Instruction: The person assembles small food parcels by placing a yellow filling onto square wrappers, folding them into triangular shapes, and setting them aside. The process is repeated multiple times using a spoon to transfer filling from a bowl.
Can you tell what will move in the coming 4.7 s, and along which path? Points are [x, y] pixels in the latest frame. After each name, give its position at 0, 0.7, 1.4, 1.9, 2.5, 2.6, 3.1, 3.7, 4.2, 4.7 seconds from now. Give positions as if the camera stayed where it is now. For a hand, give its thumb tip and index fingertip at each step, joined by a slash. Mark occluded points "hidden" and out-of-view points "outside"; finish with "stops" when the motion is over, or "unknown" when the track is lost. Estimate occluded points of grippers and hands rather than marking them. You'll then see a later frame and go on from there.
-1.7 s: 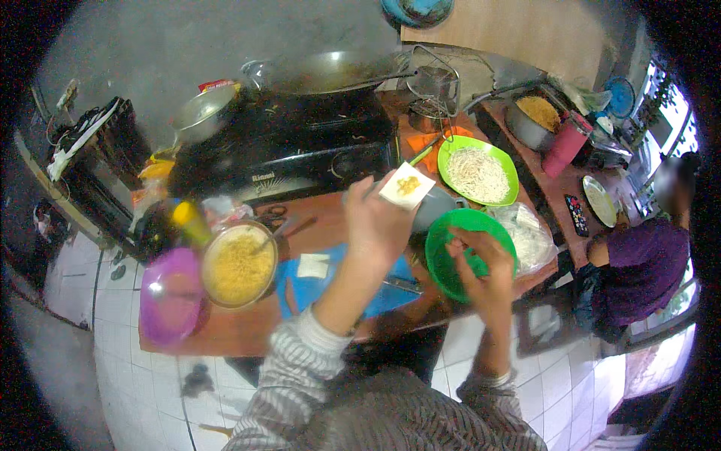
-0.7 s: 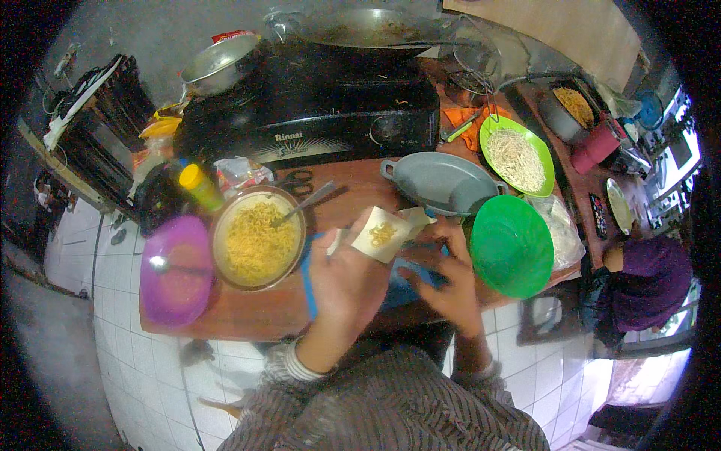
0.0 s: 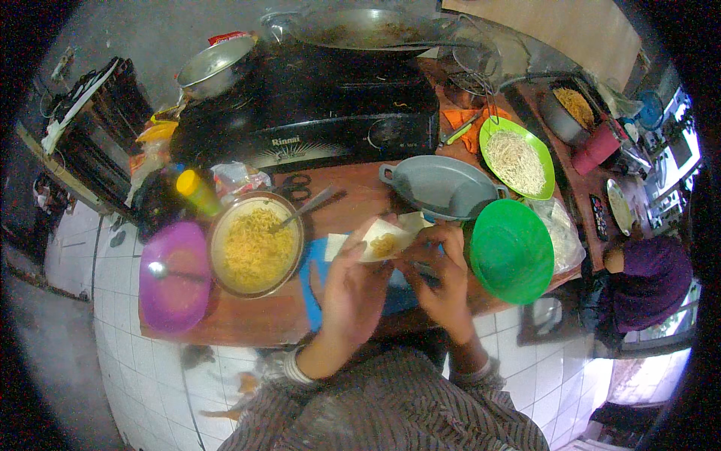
square wrapper with yellow filling: [383, 242] [371, 245] [370, 248] [380, 255] [388, 260] [387, 264] [385, 272] [387, 273] [388, 279] [394, 284]
left hand: [356, 247]/[380, 218] [376, 254]/[380, 228] [367, 255]/[362, 226] [355, 276]/[357, 230] [376, 280]/[365, 253] [380, 285]/[369, 256] [378, 284]/[374, 264] [378, 283]/[379, 263] [380, 299]/[382, 271] [394, 306]/[393, 270]
right hand: [406, 270]/[406, 253] [393, 253]/[395, 236] [381, 266]/[395, 236] [391, 265]/[398, 242] [406, 265]/[414, 241] [404, 272]/[412, 246] [472, 285]/[473, 248] [508, 273]/[502, 251] [506, 281]/[486, 247] [445, 300]/[423, 277]

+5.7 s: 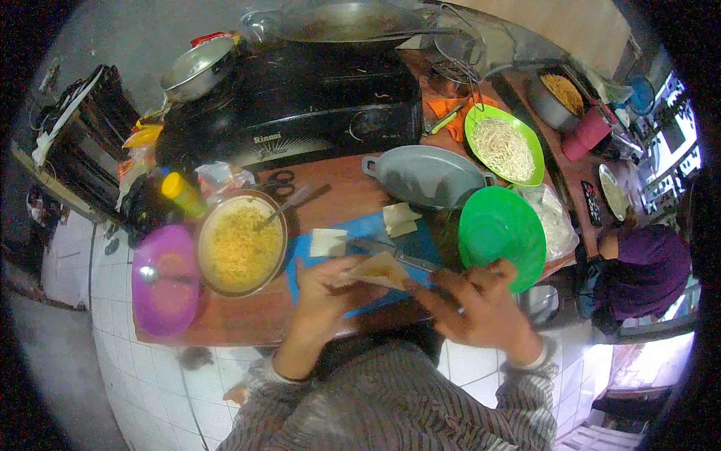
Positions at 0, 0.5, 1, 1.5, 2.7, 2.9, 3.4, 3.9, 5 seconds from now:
square wrapper with yellow filling: [381, 272] [378, 278] [379, 281] [399, 299] [391, 277] [395, 277] [392, 269] [393, 267] [376, 252]
left hand: [371, 289]/[374, 261] [365, 294]/[369, 277] [372, 304]/[368, 270] [388, 308]/[398, 281] [381, 299]/[392, 270] [386, 289]/[390, 269] [393, 276]/[387, 262] [385, 268]/[391, 262] [371, 254]/[375, 249]
right hand: [438, 312]/[418, 290] [500, 259]/[493, 229] [503, 264]/[488, 235] [443, 288]/[398, 276] [432, 301]/[435, 251] [400, 301]/[408, 263] [405, 281]/[405, 261] [405, 280]/[406, 264] [395, 258]/[392, 246]

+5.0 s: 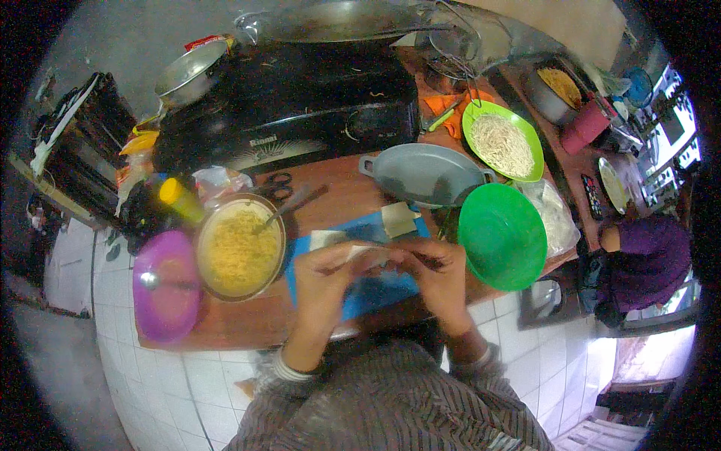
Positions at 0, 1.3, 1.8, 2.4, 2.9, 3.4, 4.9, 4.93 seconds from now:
square wrapper with yellow filling: [374, 254] [321, 293] [309, 287] [316, 278] [326, 264] stops
left hand: [369, 255]/[373, 250] [322, 301]/[316, 287] [310, 292]/[307, 280] [326, 282]/[311, 262] [319, 281]/[310, 270] [309, 276]/[303, 269] [322, 276]/[325, 264] [321, 274]/[324, 262]
right hand: [394, 259]/[391, 247] [339, 282]/[335, 273] [330, 281]/[322, 271] [337, 268]/[325, 266] [343, 262]/[329, 258] [342, 258]/[331, 250] [343, 296]/[333, 271] [342, 297]/[332, 271]

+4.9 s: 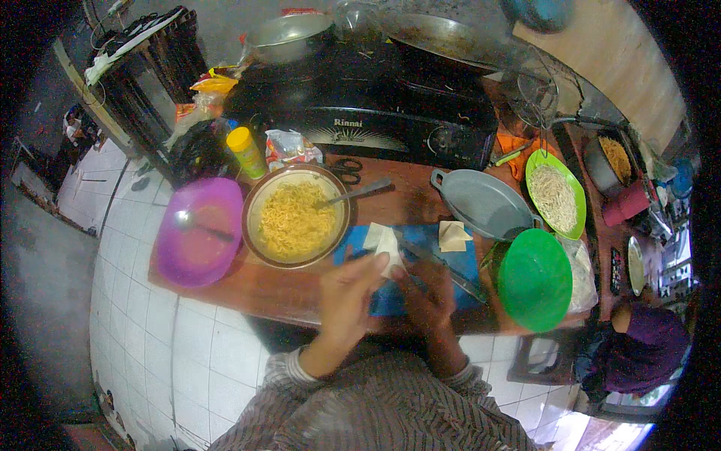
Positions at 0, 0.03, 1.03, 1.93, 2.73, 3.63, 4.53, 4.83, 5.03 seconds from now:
left hand: [381, 262]/[384, 252] [381, 260]/[384, 250] [377, 250]/[390, 260] [385, 258]/[387, 253] [387, 258]/[391, 254] [393, 257]/[397, 251] [379, 248]/[389, 242] stops
right hand: [392, 287]/[395, 260] [391, 288]/[394, 260] [387, 277]/[392, 265] [401, 260]/[406, 251] [405, 265]/[406, 255] [406, 261]/[412, 256] [413, 257]/[419, 247] [385, 277]/[393, 273] [390, 273]/[398, 271]

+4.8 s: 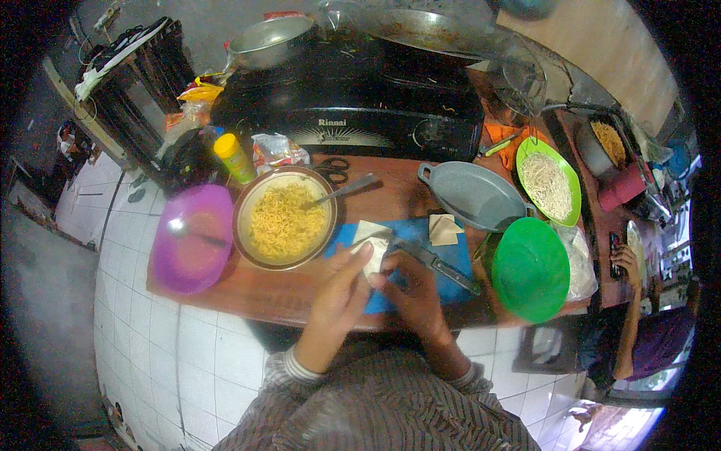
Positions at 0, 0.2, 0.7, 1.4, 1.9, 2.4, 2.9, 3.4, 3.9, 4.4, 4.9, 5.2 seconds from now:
square wrapper with yellow filling: [373, 256] [377, 253] [375, 256] [375, 266] [374, 268] [373, 268] [375, 255] [375, 255] [378, 247] [380, 243] stops
left hand: [370, 251]/[384, 245] [371, 251]/[380, 243] [375, 256]/[379, 248] [368, 248]/[372, 249] [375, 252]/[376, 247] [375, 255]/[374, 250] [375, 271]/[376, 259] [378, 274]/[376, 253] [378, 269]/[379, 247] [381, 260]/[387, 243] [383, 263]/[388, 245] [385, 262]/[389, 236]
right hand: [375, 278]/[383, 274] [380, 274]/[388, 271] [385, 279]/[393, 273] [385, 283]/[393, 279] [384, 280]/[389, 277] [383, 280]/[387, 278] [388, 275]/[391, 274] [391, 275]/[393, 270] [406, 276]/[403, 264] [406, 279]/[400, 266] [403, 277]/[404, 260] [403, 272]/[405, 260]

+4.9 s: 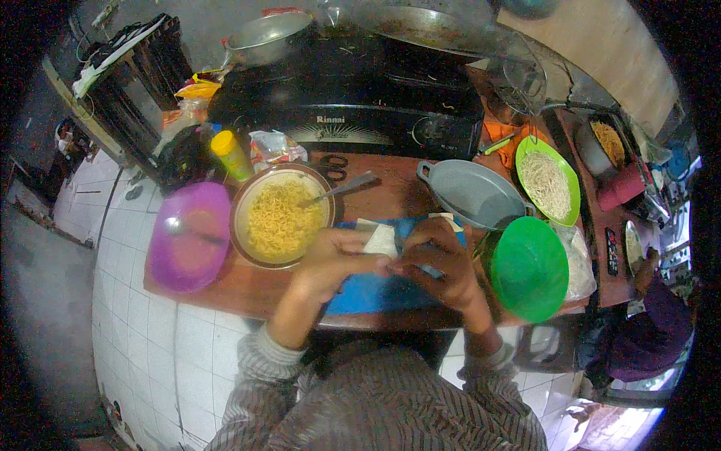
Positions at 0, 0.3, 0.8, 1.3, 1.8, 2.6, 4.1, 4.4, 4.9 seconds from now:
square wrapper with yellow filling: [381, 242] [383, 240] [380, 239] [377, 240] [379, 247] [384, 263] [418, 207] [441, 171] [484, 188]
left hand: [382, 262]/[386, 243] [384, 261]/[387, 235] [384, 260]/[387, 225] [385, 263]/[387, 233] [388, 272]/[394, 256] [391, 289]/[400, 275] [429, 217]/[429, 214] [451, 184]/[447, 183] [485, 193]/[483, 196]
right hand: [402, 276]/[403, 259] [401, 271]/[403, 259] [399, 265]/[402, 251] [396, 259]/[403, 249] [404, 272]/[402, 258] [409, 292]/[405, 278] [502, 303]/[497, 289] [493, 313]/[499, 299] [498, 334]/[499, 317]

